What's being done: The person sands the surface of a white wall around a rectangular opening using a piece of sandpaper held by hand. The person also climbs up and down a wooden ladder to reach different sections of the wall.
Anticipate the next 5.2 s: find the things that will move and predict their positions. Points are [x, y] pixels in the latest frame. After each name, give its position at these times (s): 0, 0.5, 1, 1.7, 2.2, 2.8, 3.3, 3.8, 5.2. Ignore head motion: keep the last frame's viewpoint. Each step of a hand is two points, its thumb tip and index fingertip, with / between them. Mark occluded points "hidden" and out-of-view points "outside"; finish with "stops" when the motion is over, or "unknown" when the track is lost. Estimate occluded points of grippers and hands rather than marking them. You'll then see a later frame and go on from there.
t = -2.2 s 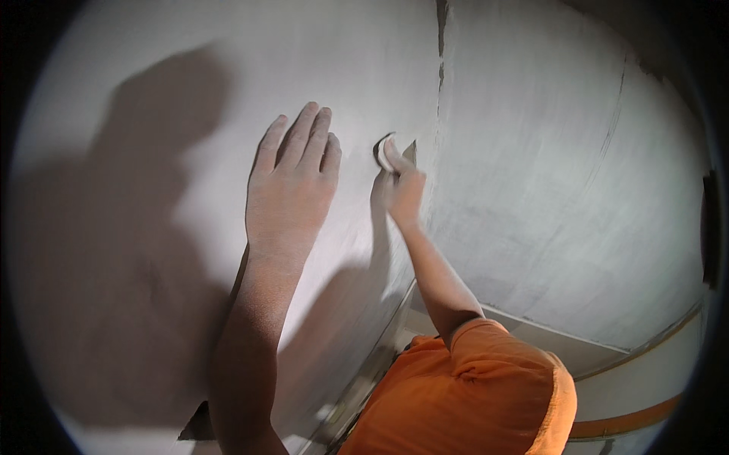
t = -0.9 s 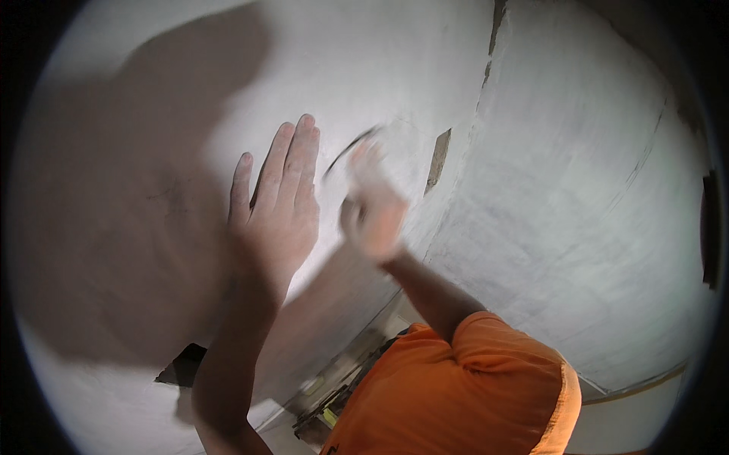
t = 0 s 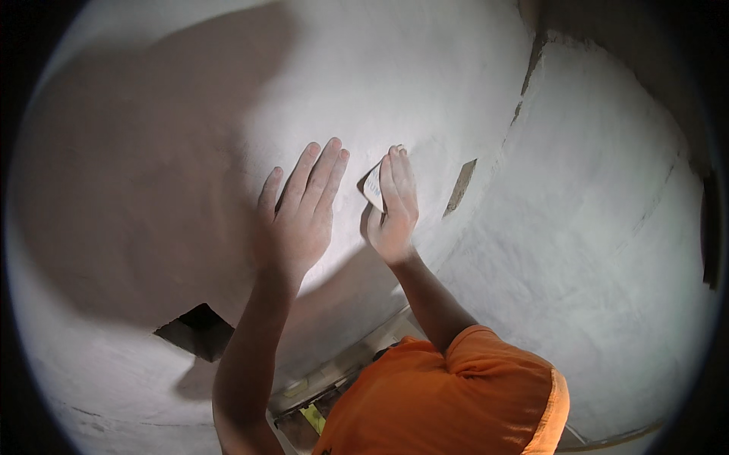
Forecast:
piece of reddish sandpaper: [378, 182] [396, 169] [416, 167] [428, 151] [387, 162] [420, 148] [448, 131] [431, 145] [424, 133]
left hand: [319, 193]/[339, 157] [316, 193]/[338, 157] [311, 205]/[329, 172] [309, 218]/[319, 183] [288, 232]/[290, 204] [290, 216]/[304, 173] [361, 110]/[396, 77] [382, 112]/[409, 78] [377, 116]/[401, 80]
right hand: [381, 191]/[384, 155] [398, 183]/[391, 156] [408, 183]/[413, 145] [417, 171]/[425, 132] [384, 186]/[379, 152] [419, 170]/[420, 133] [439, 161]/[445, 127] [436, 165]/[438, 128] [433, 147]/[433, 109]

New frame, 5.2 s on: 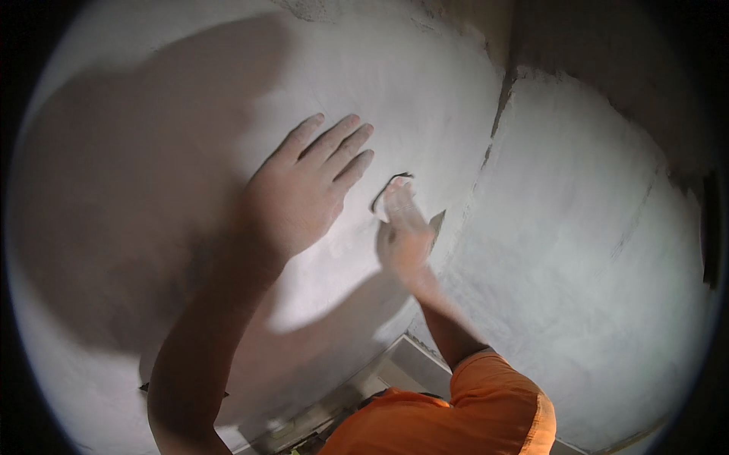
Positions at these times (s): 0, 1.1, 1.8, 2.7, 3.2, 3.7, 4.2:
piece of reddish sandpaper: [392, 197] [450, 132] [429, 144] [464, 122] [458, 110] [431, 112] [432, 108]
left hand: [339, 190]/[363, 152] [363, 160]/[391, 133] [382, 141]/[404, 108] [381, 140]/[405, 112] [397, 112]/[421, 90] [385, 119]/[406, 92] [387, 118]/[409, 97]
right hand: [402, 209]/[400, 172] [441, 162]/[443, 133] [430, 174]/[432, 146] [461, 143]/[458, 139] [452, 134]/[455, 111] [433, 137]/[437, 120] [431, 142]/[431, 127]

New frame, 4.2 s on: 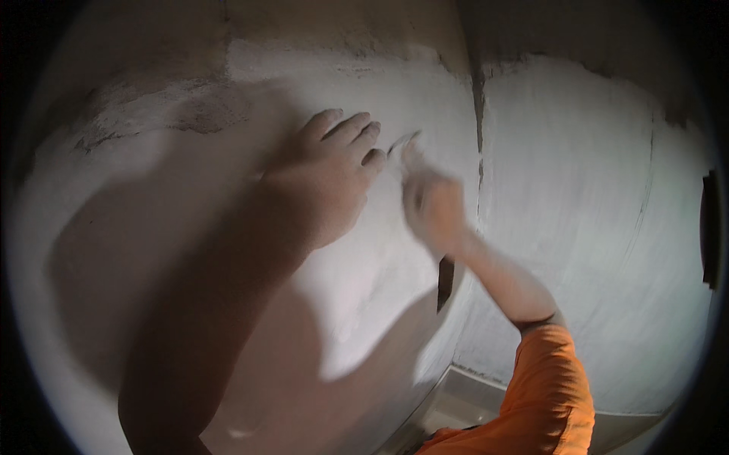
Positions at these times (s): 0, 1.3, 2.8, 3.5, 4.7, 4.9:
piece of reddish sandpaper: [406, 149] outside outside outside outside hidden
left hand: [357, 183]/[374, 152] outside outside outside outside outside
right hand: [415, 186]/[410, 169] [299, 454]/outside outside outside outside outside

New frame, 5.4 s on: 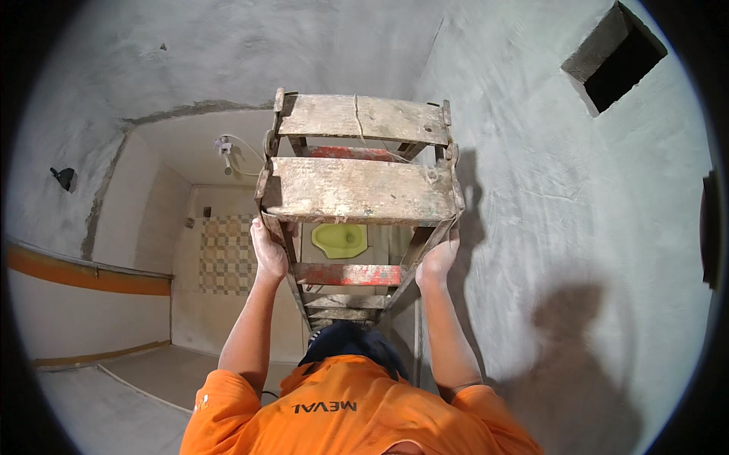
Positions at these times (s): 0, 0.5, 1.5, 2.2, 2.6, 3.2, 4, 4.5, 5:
piece of reddish sandpaper: hidden hidden [470, 211] [452, 241] [454, 244] [454, 245] [431, 273] [316, 313] [259, 236]
left hand: [253, 216]/[285, 213] [260, 219]/[288, 202] [264, 195]/[289, 188] [278, 218]/[290, 204] [290, 227]/[292, 228] [298, 224]/[291, 227] [298, 226]/[294, 218] [302, 267]/[282, 239] [251, 237]/[258, 230]
right hand: [443, 219]/[446, 201] [449, 213]/[450, 198] [453, 216]/[443, 216] [441, 237]/[428, 228] [442, 236]/[427, 232] [444, 239]/[433, 234] [421, 275]/[423, 263] [307, 312]/[312, 303] [257, 247]/[262, 243]

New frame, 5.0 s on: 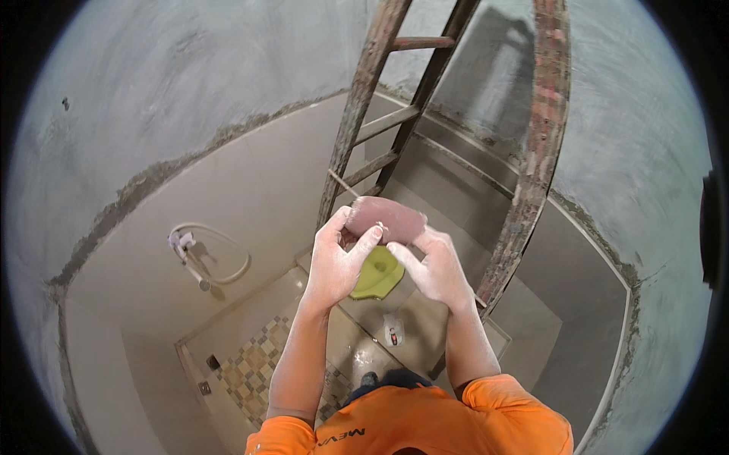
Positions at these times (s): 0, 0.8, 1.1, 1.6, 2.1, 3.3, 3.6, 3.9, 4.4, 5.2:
piece of reddish sandpaper: [387, 221] [320, 152] [331, 133] hidden hidden [356, 148] [347, 149] [324, 151] [341, 150] [411, 160]
wooden stepladder: [456, 125] [456, 125] [456, 125] [478, 138] [480, 131] [489, 158] [460, 172] stops
left hand: [378, 228]/[376, 211] [319, 156]/[321, 150] [328, 136]/[331, 134] [339, 137]/[347, 140] [339, 140]/[344, 142] [351, 147]/[363, 150] [337, 148]/[351, 152] [317, 154]/[325, 156] [334, 152]/[341, 155] [401, 160]/[405, 165]
right hand: [398, 245]/[394, 237] [404, 214]/[409, 206] [484, 234]/[497, 229] [518, 263]/[523, 271] [514, 269]/[518, 273] [477, 251]/[497, 269] [384, 193]/[405, 189] [361, 155]/[394, 153] [375, 146]/[400, 153] [377, 170]/[386, 182]

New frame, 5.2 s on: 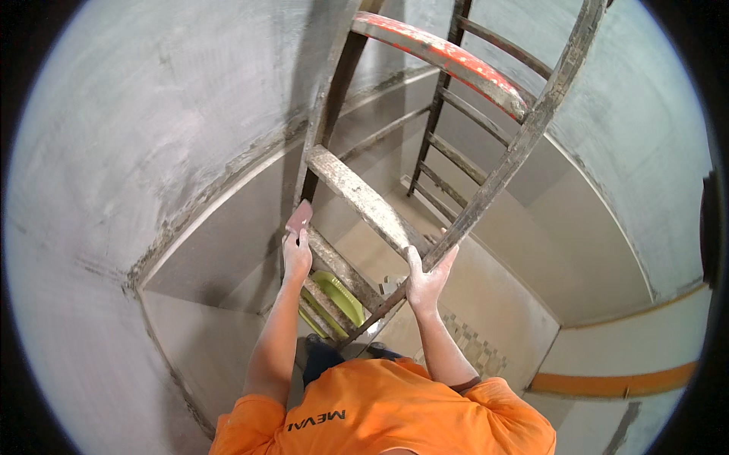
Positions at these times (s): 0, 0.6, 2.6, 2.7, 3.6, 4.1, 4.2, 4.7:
piece of reddish sandpaper: [300, 218] [321, 234] hidden hidden hidden hidden hidden [312, 84]
left hand: [303, 231]/[297, 230] [322, 241]/[323, 243] [321, 134]/[338, 140] [322, 135]/[339, 140] [322, 135]/[339, 139] [319, 143]/[334, 151] [315, 146]/[331, 150] [306, 90]/[317, 94]
right hand: [412, 247]/[441, 233] [418, 247]/[435, 240] [424, 244]/[439, 237] [426, 245]/[440, 237] [423, 243]/[437, 236] [477, 216]/[517, 198] [507, 165]/[552, 158] [489, 149]/[530, 144]

